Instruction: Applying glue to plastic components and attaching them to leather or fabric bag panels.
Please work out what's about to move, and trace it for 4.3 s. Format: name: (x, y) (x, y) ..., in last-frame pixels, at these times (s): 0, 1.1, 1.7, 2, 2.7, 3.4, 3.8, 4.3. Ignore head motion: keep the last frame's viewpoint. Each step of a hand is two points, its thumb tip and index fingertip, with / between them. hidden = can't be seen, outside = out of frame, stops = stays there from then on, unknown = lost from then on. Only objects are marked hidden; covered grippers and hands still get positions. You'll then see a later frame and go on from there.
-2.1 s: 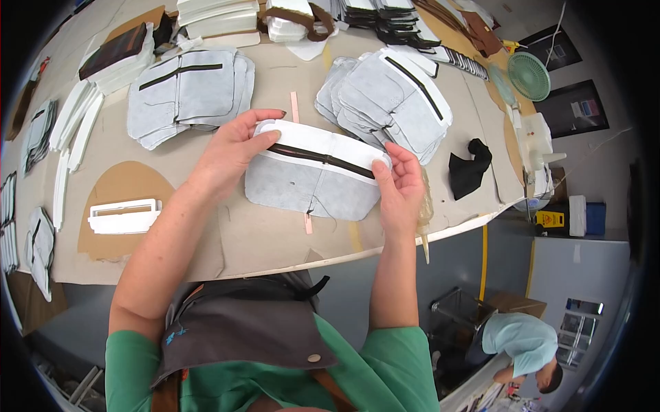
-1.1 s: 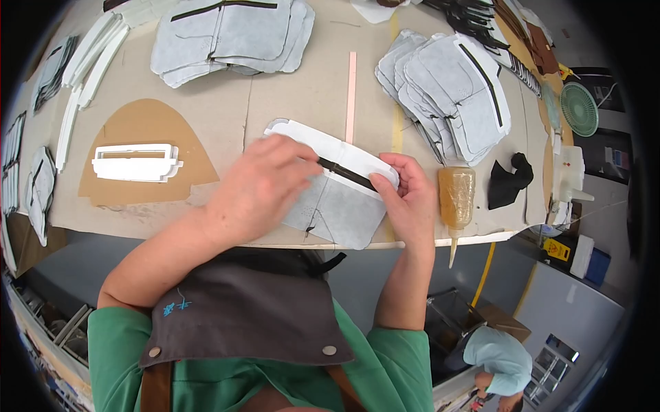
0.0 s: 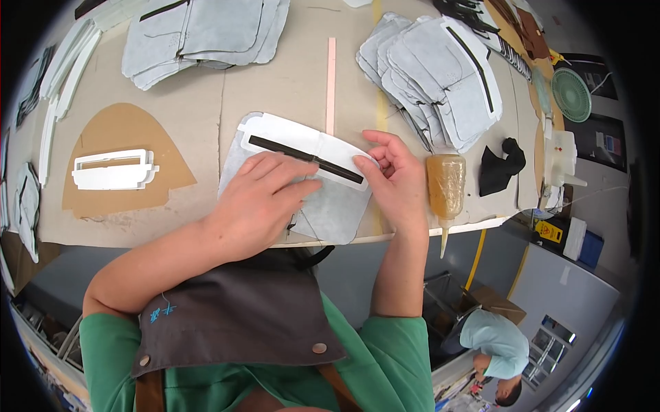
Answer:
grey zipper panel with white plastic frame: (301, 180) (317, 177) (335, 182) (311, 178) (313, 186) stops
stack of grey zipper panels with white frames: (431, 82) (431, 82) (431, 82) (431, 82) (431, 82) (431, 72) (425, 70) (434, 68)
left hand: (293, 208)/(315, 182) (313, 220)/(329, 185) (307, 191)/(311, 133) (282, 190)/(288, 129) (296, 154)/(306, 120) (426, 40)/(372, 25) (419, 29)/(359, 23) (432, 31)/(368, 8)
right hand: (356, 161)/(364, 137) (356, 184)/(363, 163) (374, 160)/(384, 141) (358, 155)/(367, 135) (443, 144)/(455, 124) (477, 92)/(464, 95) (472, 80)/(455, 84) (465, 83)/(464, 72)

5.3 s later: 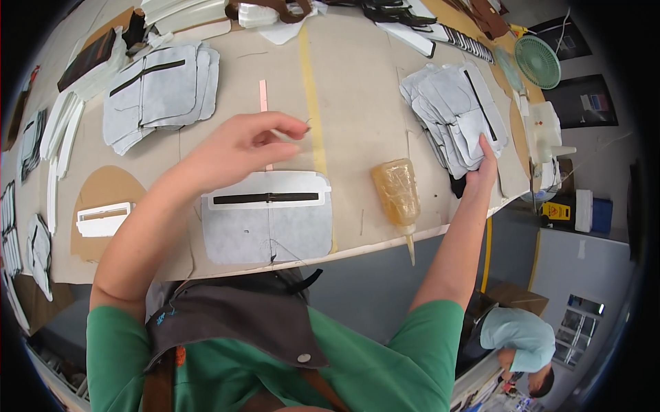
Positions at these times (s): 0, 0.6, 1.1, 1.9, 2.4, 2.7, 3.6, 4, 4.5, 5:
stack of grey zipper panels with white frames: (454, 116) (391, 4) (367, 56) (342, 43) stops
left hand: (293, 149)/(305, 133) (267, 155)/(279, 144) (261, 171)/(271, 163) (248, 180)/(257, 167) (232, 210)/(239, 182) (239, 234)/(231, 178) (249, 245)/(255, 212) (270, 263)/(285, 240) (265, 250)/(275, 227) (263, 248)/(274, 225)
right hand: (482, 133)/(486, 129) (473, 23)/(458, 12) (409, 56)/(413, 49) (411, 76)/(426, 58) (384, 200)/(418, 155) (398, 187)/(430, 144) (319, 188)/(320, 171) (332, 182)/(333, 165) (292, 208)/(288, 192) (300, 211)/(296, 195)

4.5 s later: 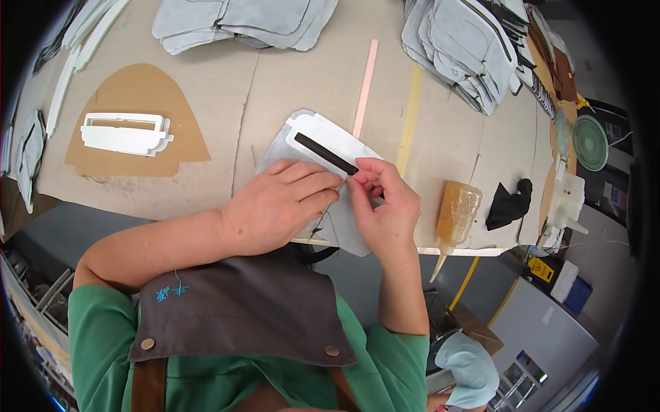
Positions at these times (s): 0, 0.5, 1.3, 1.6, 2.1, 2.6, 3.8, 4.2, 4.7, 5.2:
grey zipper panel with white plastic frame: (325, 177) (327, 178) (357, 173) (455, 122) (446, 112) (455, 124) (460, 136) stops
left hand: (312, 216)/(335, 196) (311, 214)/(336, 193) (317, 226)/(343, 205) (316, 226)/(334, 208) (312, 218)/(328, 201) (323, 218)/(334, 205) (336, 196)/(327, 190) (316, 194)/(317, 189) (312, 198)/(317, 191) (371, 128)/(382, 113)
right hand: (356, 181)/(363, 165) (364, 187)/(369, 171) (418, 156)/(426, 138) (508, 118)/(513, 106) (455, 129)/(459, 113) (426, 140)/(444, 118) (362, 118)/(371, 113) (370, 131)/(381, 123) (388, 145)/(405, 131) (499, 89)/(515, 103)

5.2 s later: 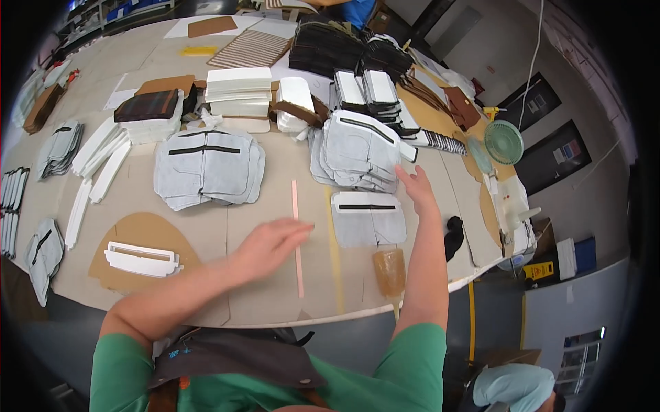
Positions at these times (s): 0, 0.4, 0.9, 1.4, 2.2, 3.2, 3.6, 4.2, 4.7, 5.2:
stack of grey zipper panels with white frames: (357, 150) (355, 152) (359, 154) (370, 153) (364, 131) (36, 143) (29, 211) (23, 209) stops
left hand: (301, 240)/(307, 228) (330, 146)/(313, 149) (346, 133)/(336, 149) (367, 158)/(337, 134) (336, 138)/(327, 97) (21, 163)/(32, 143) (30, 236)/(19, 244) unknown
right hand: (392, 166)/(415, 166) (385, 151)/(400, 163) (380, 161)/(395, 162) (386, 164)/(397, 161) (428, 167)/(397, 147) (263, 185)/(252, 173) (314, 202)/(307, 192) (296, 219)/(295, 210) (274, 248)/(276, 236) (258, 258)/(261, 251)

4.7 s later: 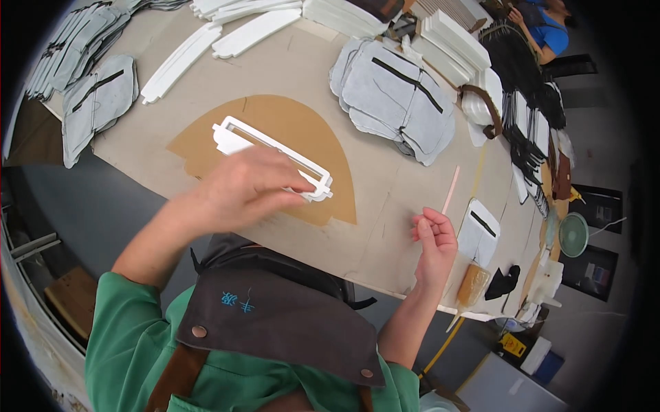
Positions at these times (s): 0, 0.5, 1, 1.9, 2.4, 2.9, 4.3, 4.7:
grey zipper panel with white plastic frame: (478, 233) (478, 233) (478, 233) (482, 231) (491, 219) (484, 222) stops
plain grey zipper panel: (397, 98) (397, 98) (397, 98) (400, 95) (457, 111) (419, 233) (425, 248) (424, 247)
left hand: (297, 194)/(303, 189) (297, 205)/(299, 203) (313, 199)/(299, 207) (405, 133)/(426, 121) (443, 120)/(444, 116) (410, 268)/(419, 265) (401, 250)/(423, 235) (399, 243)/(424, 233)
right hand: (423, 221)/(426, 210) (406, 223)/(411, 217) (434, 238)/(436, 236) (460, 232)/(469, 216) (472, 214)/(490, 207) (457, 210)/(478, 194) (423, 249)/(445, 228) (421, 254)/(444, 228)

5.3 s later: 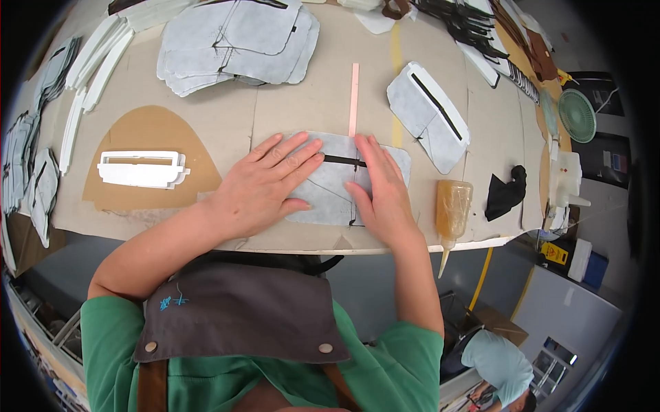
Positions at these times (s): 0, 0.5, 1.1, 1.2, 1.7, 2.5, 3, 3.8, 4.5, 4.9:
plain grey zipper panel: (345, 178) (345, 179) (349, 177) (345, 169) (359, 168) (354, 165) (381, 152) (344, 178) stops
left hand: (301, 205)/(320, 157) (329, 208)/(347, 171) (328, 213)/(348, 177) (331, 211)/(351, 175) (358, 200)/(369, 156) (342, 195)/(346, 144) (340, 201)/(344, 145) (295, 193)/(280, 192) (284, 189)/(286, 185) (293, 214)/(318, 183)
right hand: (351, 182)/(362, 138) (349, 194)/(375, 144) (353, 206)/(375, 159) (357, 202)/(378, 158) (359, 184)/(373, 141) (365, 200)/(389, 142) (413, 191)/(427, 163) (382, 166)/(389, 146) (374, 181)/(389, 156) (357, 186)/(365, 162)

